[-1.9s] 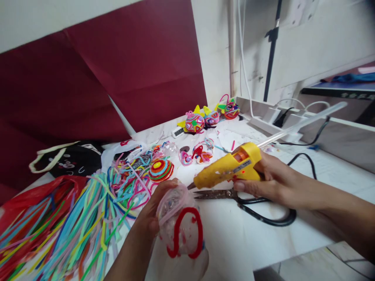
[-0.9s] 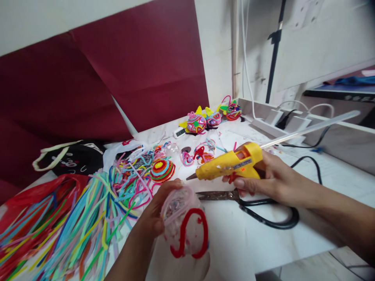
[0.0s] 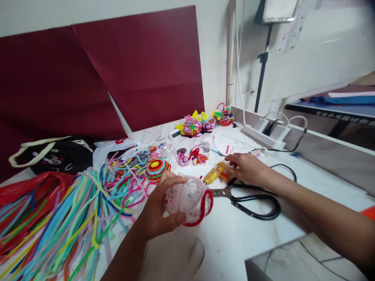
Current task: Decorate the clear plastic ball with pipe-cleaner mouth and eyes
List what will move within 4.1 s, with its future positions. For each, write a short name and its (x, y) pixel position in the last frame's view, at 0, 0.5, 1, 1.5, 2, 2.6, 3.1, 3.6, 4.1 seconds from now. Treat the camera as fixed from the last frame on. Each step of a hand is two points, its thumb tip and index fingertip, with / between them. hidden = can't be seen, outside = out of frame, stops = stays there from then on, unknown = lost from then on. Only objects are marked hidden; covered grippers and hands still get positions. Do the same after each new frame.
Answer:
left hand: (186, 218)/(186, 183) (190, 216)/(191, 186) (192, 218)/(193, 188) (193, 217)/(193, 188) (192, 213)/(191, 186) (192, 214)/(192, 186) (194, 217)/(195, 188) (193, 215)/(197, 188) (193, 210)/(197, 185)
right hand: (223, 170)/(223, 164) (205, 189)/(197, 192) (202, 193)/(202, 191) (206, 193)/(201, 190) (207, 196)/(197, 187) (207, 195)/(201, 189) (210, 198)/(205, 192) stops

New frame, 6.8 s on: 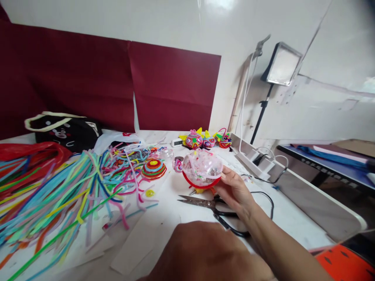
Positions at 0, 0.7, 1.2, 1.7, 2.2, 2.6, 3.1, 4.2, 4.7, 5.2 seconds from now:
clear plastic ball with red pipe-cleaner mouth: (202, 169) (207, 160) (206, 161) (207, 162) (205, 165) stops
left hand: (229, 236)/(232, 229) (221, 178)/(202, 166) (216, 173)/(191, 160) (218, 171)/(203, 160) (214, 173)/(204, 164) (211, 176)/(199, 162) (208, 176)/(200, 163) (204, 176)/(191, 162) stops
right hand: (220, 176)/(215, 168) (222, 172)/(219, 166) (216, 174)/(216, 171) (212, 180)/(213, 176) (210, 183)/(208, 178) (211, 185)/(205, 181) (215, 182)/(207, 186) (217, 170)/(216, 178) stops

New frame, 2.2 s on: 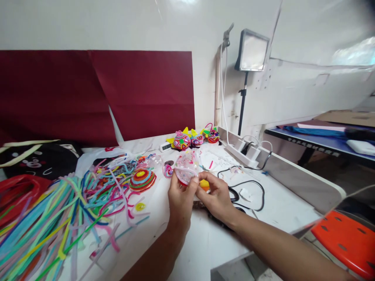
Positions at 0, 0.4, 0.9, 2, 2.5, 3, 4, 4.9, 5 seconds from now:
clear plastic ball with red pipe-cleaner mouth: (187, 169) (187, 170) (186, 171) (189, 172) (189, 171) (189, 171) (186, 175) (183, 184) (182, 184)
left hand: (196, 176)/(188, 167) (195, 179)/(183, 166) (192, 179)/(185, 167) (189, 181)/(177, 166) (188, 181)/(175, 168) (186, 181)/(176, 168) (182, 176)/(174, 170) (180, 182)/(170, 166) (179, 182)/(169, 166)
right hand: (194, 187)/(192, 183) (195, 190)/(188, 187) (198, 185)/(191, 191) (199, 173)/(200, 181) (199, 172)/(199, 180) (198, 172)/(199, 180) (199, 174)/(201, 182) (195, 175)/(194, 183) (194, 175)/(192, 182)

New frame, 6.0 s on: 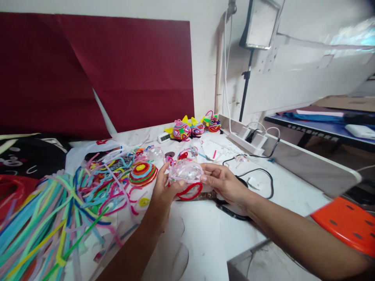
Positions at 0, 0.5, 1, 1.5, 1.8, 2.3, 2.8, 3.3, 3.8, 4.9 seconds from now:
clear plastic ball with red pipe-cleaner mouth: (186, 179) (190, 172) (190, 173) (191, 174) (191, 173) (192, 173) (193, 169) (184, 162) (155, 152) (170, 159)
left hand: (183, 179)/(170, 163) (172, 171)/(165, 158) (163, 168)/(162, 169) (170, 173)/(166, 174) (166, 174)/(163, 178) (165, 175)/(160, 179) (172, 173)/(169, 167) (173, 176)/(170, 169) (149, 169)/(145, 167) (163, 174)/(159, 173)
right hand: (200, 179)/(190, 167) (205, 173)/(196, 163) (210, 173)/(199, 163) (213, 174)/(203, 163) (214, 175)/(203, 163) (215, 174)/(203, 163) (216, 171)/(205, 159) (210, 160)/(200, 155) (207, 159)/(206, 163) (190, 172)/(190, 162)

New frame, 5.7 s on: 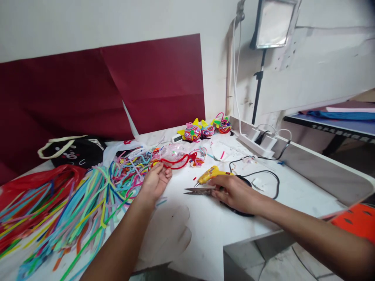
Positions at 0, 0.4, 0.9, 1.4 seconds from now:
clear plastic ball with red pipe-cleaner mouth: (174, 156) (170, 170) (173, 185) (181, 187)
black-handled scissors: (218, 193) (221, 194) (223, 190) (225, 184)
left hand: (165, 164)/(161, 164) (158, 181)/(155, 182) (162, 194)/(158, 195) (170, 194)/(169, 194)
right hand: (214, 191)/(211, 192) (226, 190)/(219, 189) (233, 188)/(222, 183) (238, 185)/(228, 182)

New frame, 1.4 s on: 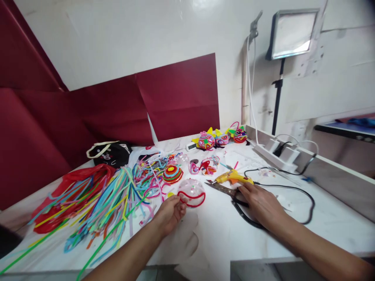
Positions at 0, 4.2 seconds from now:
left hand: (181, 198)/(180, 198) (143, 155)/(141, 164)
right hand: (251, 198)/(240, 193) (190, 261)/(177, 220)

